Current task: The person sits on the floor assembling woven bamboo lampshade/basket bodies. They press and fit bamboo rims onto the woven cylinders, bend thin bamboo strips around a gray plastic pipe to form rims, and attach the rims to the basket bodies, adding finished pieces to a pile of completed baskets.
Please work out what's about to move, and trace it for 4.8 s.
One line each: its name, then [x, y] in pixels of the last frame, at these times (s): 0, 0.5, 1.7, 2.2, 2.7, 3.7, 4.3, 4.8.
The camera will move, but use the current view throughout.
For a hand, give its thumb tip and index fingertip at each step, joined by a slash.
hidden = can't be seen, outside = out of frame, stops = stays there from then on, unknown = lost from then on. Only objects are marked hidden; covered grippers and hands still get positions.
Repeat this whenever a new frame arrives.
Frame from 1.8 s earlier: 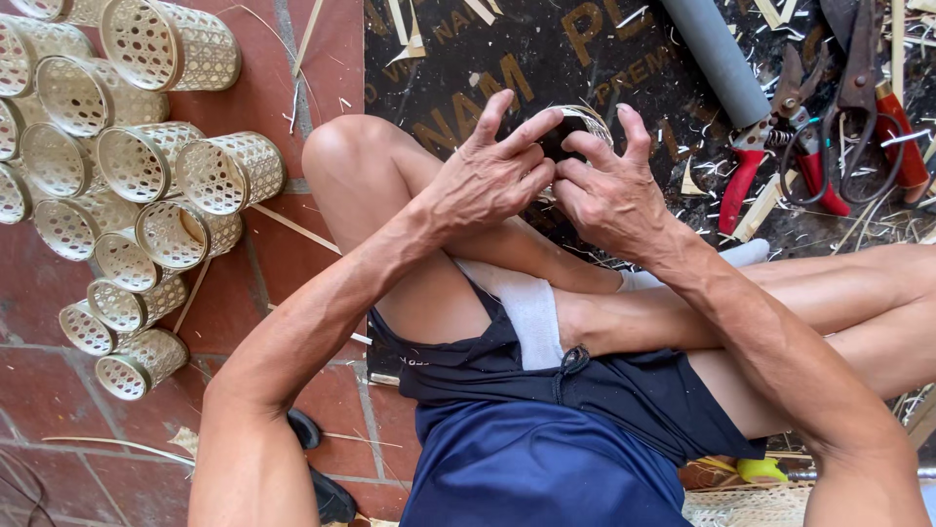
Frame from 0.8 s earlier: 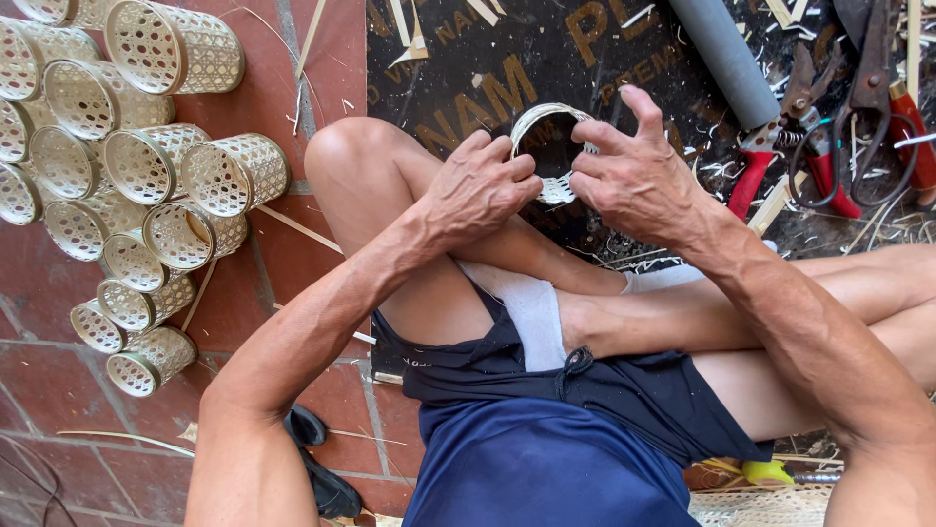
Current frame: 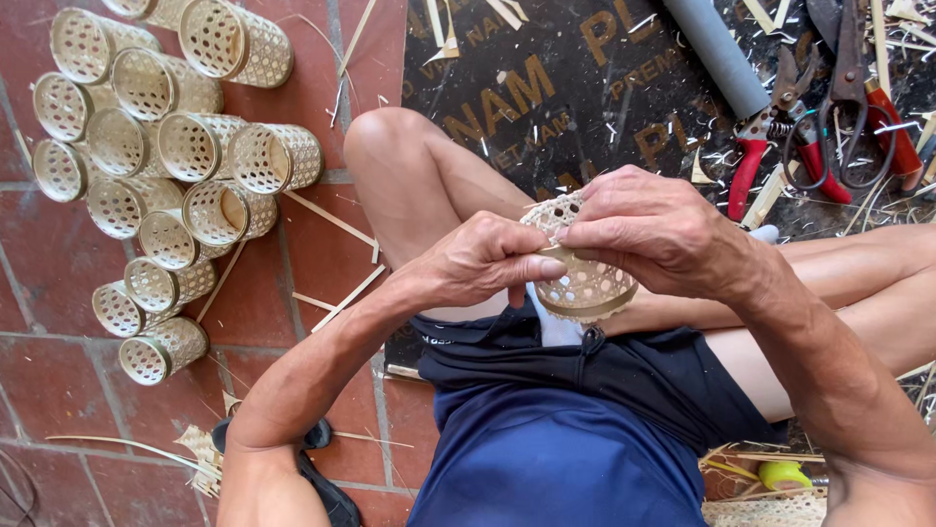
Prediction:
woven bamboo cylinder basket body: [581, 261] [545, 259] [631, 334] [633, 376] [622, 287] [611, 176] [604, 176] [612, 176]
left hand: [559, 267]/[551, 278] [529, 231]/[537, 257] [587, 341]/[579, 357] [588, 410]/[583, 392] [574, 342]/[584, 325] [609, 236]/[605, 196] [566, 165]/[569, 143] [584, 197]/[559, 146]
right hand: [588, 257]/[574, 235] [579, 315]/[530, 191] [659, 406]/[645, 295] [664, 401]/[665, 378] [656, 269]/[651, 249] [636, 173]/[655, 138] [632, 150]/[637, 149] [632, 190]/[636, 160]

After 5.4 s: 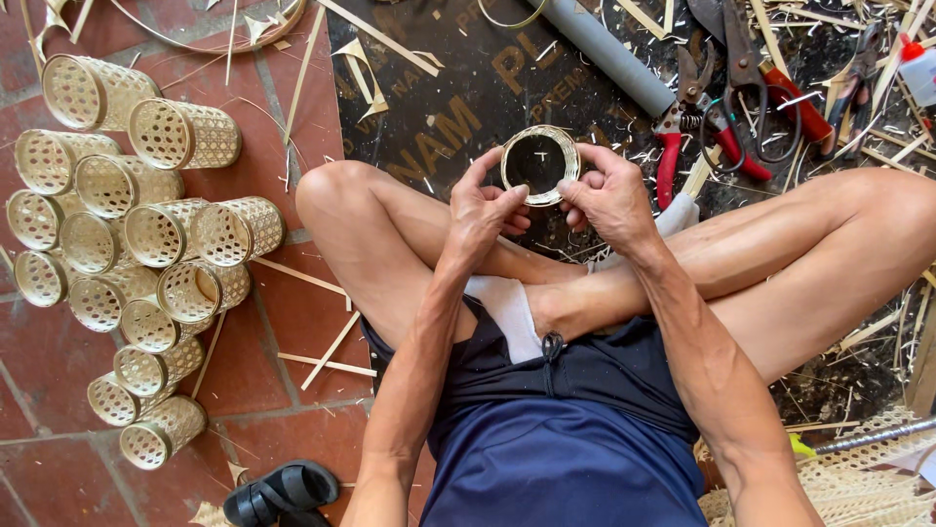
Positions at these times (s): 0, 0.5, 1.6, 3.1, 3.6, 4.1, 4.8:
thin yellow bamboo strip: hidden hidden hidden [897, 188] [744, 177] [632, 156] [711, 178]
pale bamboo strip: hidden hidden hidden [909, 182] [757, 170] [894, 217] [922, 282]
left hand: [524, 189]/[506, 150] [505, 168]/[501, 158] [457, 170]/[454, 167] [530, 245]/[538, 230] [567, 290]/[562, 284] [534, 275]/[539, 265] [581, 270]/[582, 263]
right hand: [561, 185]/[562, 151] [570, 138]/[567, 134] [720, 147]/[709, 145] [761, 285]/[754, 278] [743, 191]/[731, 165] [906, 208]/[898, 195] outside

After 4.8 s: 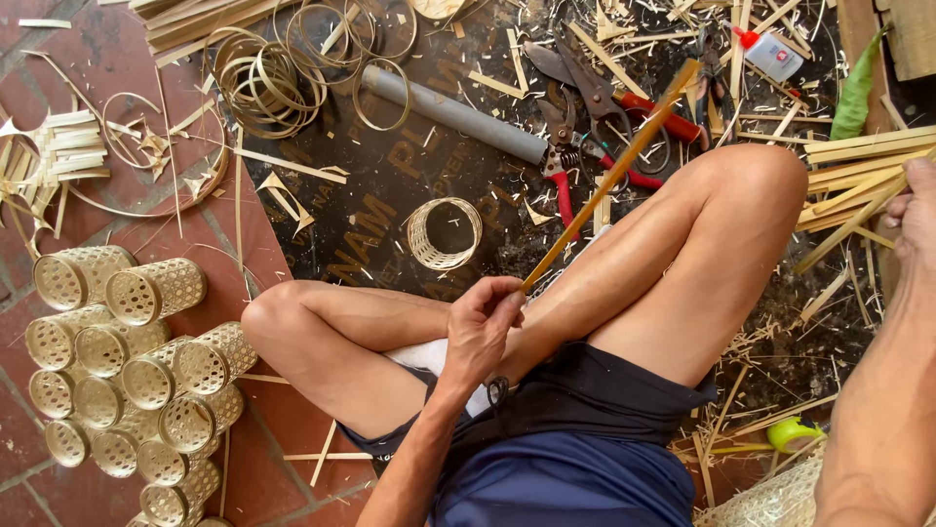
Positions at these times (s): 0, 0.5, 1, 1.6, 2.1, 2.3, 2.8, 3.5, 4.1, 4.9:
thin yellow bamboo strip: [608, 179] [703, 220] [737, 198] [709, 183] [648, 190] [607, 217] [544, 285] [520, 320] [519, 275] [545, 404]
gray plastic pipe: [455, 116] [455, 116] [455, 116] [358, 13] [383, 129] [395, 161] [446, 256] [507, 288] [507, 270] [554, 381]
thin bamboo ring: [382, 94] [382, 94] [382, 94] [417, 42] [477, 124] stops
left hand: [520, 295]/[522, 288] [518, 278]/[521, 271] [523, 207]/[533, 188] outside [412, 220]/[419, 160] [414, 232]/[445, 200] [440, 302]/[490, 317] [471, 322]/[533, 313] [512, 297]/[509, 254] [539, 381]/[583, 430]
right hand: [910, 137]/[889, 146] [902, 166]/[898, 176] [785, 188]/[759, 196] [773, 186]/[749, 184] [712, 198]/[686, 197] [692, 211]/[666, 206] [664, 174]/[629, 173] [608, 255]/[569, 271] [535, 301]/[528, 272] [553, 404]/[551, 325]

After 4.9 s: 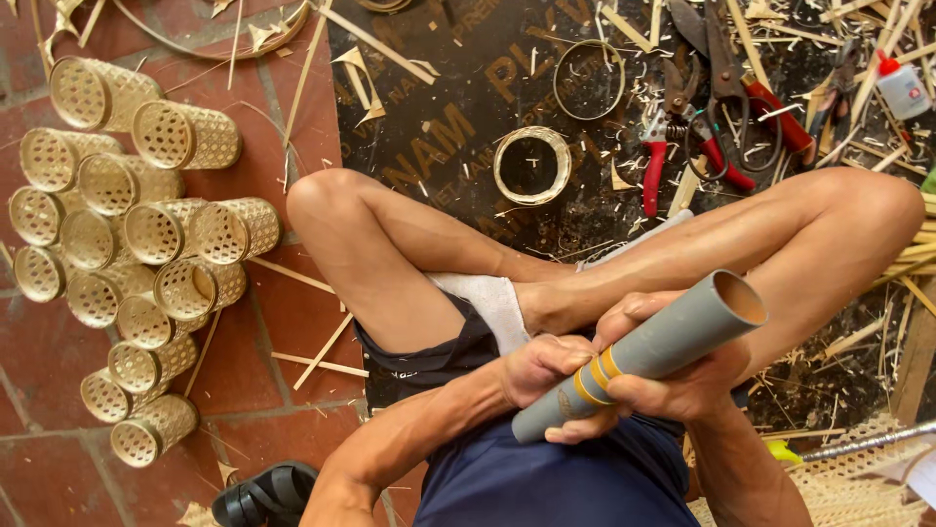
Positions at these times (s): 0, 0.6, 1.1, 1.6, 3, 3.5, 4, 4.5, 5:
thin yellow bamboo strip: [595, 379] [541, 230] [589, 255] [562, 246] [457, 247] [448, 252] [406, 268] [565, 257] [547, 162]
gray plastic pipe: [638, 359] [535, 205] [283, 97] [301, 115] stops
red-handled pruning shears: [676, 129] [676, 129] [676, 129] [676, 129] [571, 298] [612, 284] [687, 132] stops
left hand: [584, 356]/[617, 414] [492, 235]/[515, 212] [302, 108]/[275, 120] [546, 259]/[558, 237] [515, 251]/[508, 246] [511, 265]/[504, 260] [278, 345]/[305, 333] [381, 284]/[407, 284] [532, 251]/[542, 234]
right hand: [614, 381]/[640, 304] [553, 255]/[549, 232] [610, 275]/[611, 254] [539, 271]/[540, 252] [572, 321]/[563, 242] [606, 284]/[595, 242] [669, 154]/[721, 96] [743, 265]/[701, 245] [581, 252]/[577, 233]

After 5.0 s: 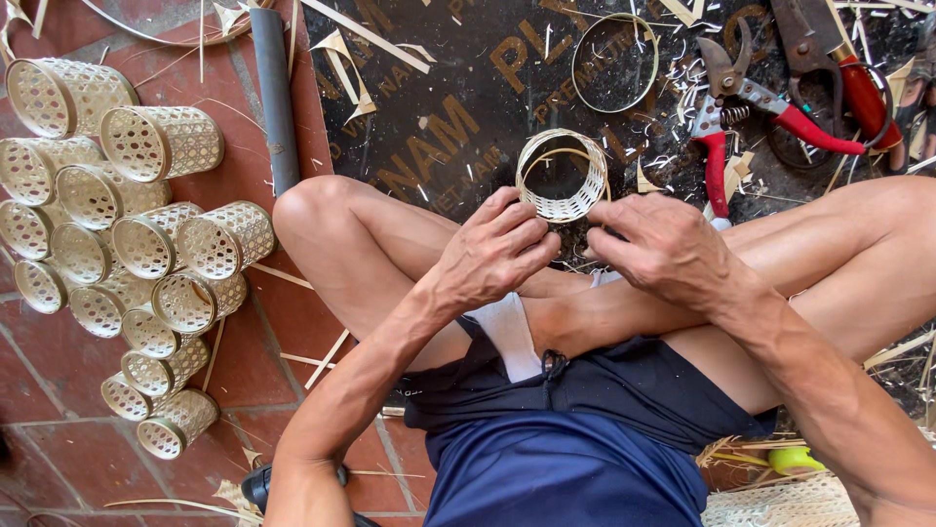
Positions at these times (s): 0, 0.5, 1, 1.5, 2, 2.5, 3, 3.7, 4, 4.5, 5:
thin yellow bamboo strip: [563, 152] [562, 140] [556, 141] [552, 145] [558, 147] [557, 143] [557, 145] [550, 143] [530, 145] [550, 135] [549, 134]
left hand: [544, 256]/[556, 238] [558, 237]/[559, 218] [550, 216]/[546, 220] [540, 239]/[538, 227] [535, 247]/[536, 238] [538, 244]/[532, 236] [536, 242]/[531, 235] [540, 239]/[554, 217] stops
right hand: [599, 255]/[595, 235] [594, 245]/[588, 221] [590, 245]/[585, 227] [577, 248]/[579, 228] [560, 222]/[558, 206] [557, 217]/[556, 204] [568, 222]/[571, 219] [576, 209]/[574, 192] [534, 151]/[555, 138] [588, 166]/[581, 149] [579, 140]/[583, 141]

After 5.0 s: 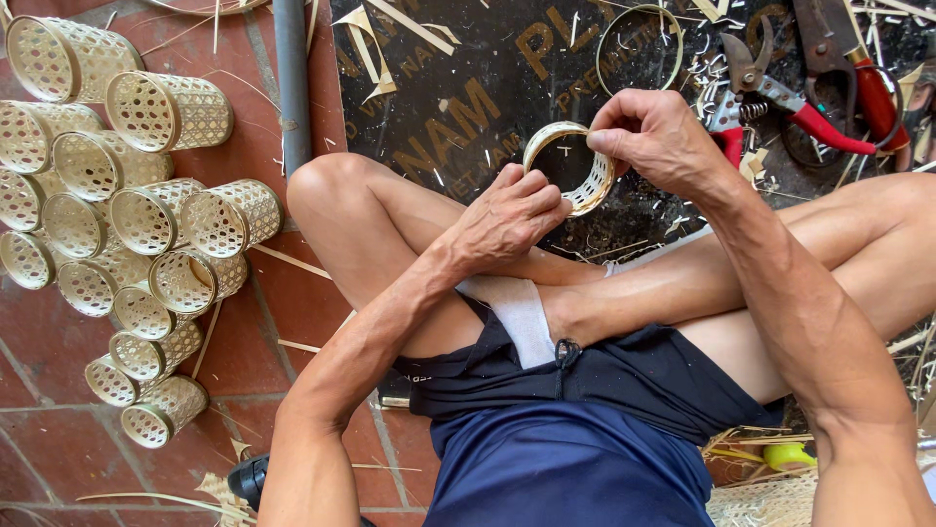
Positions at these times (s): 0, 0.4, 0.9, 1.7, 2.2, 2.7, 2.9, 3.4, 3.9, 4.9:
woven bamboo cylinder basket body: [569, 168] [564, 163] [570, 197] [567, 332] [567, 345] [567, 363] [571, 367] [574, 364] [576, 371] [586, 376]
thin yellow bamboo strip: [565, 127] [564, 124] [568, 157] [569, 311] [576, 338] [579, 367] [584, 376] [581, 358] [581, 370] [581, 325]
left hand: [550, 228]/[566, 205] [549, 221]/[563, 204] [545, 272]/[563, 246] [518, 451]/[518, 423] [522, 482]/[525, 437] [525, 492]/[534, 450] [527, 497]/[539, 451] [514, 481]/[533, 448] [509, 483]/[525, 443] [559, 456]/[581, 425]
right hand: [593, 135]/[595, 137] [593, 152]/[595, 139] [585, 251]/[587, 238] [603, 419]/[591, 391] [607, 440]/[585, 409] [614, 458]/[588, 425] [625, 463]/[596, 431] [625, 456]/[603, 427] [626, 457]/[616, 431] [617, 451]/[602, 424]

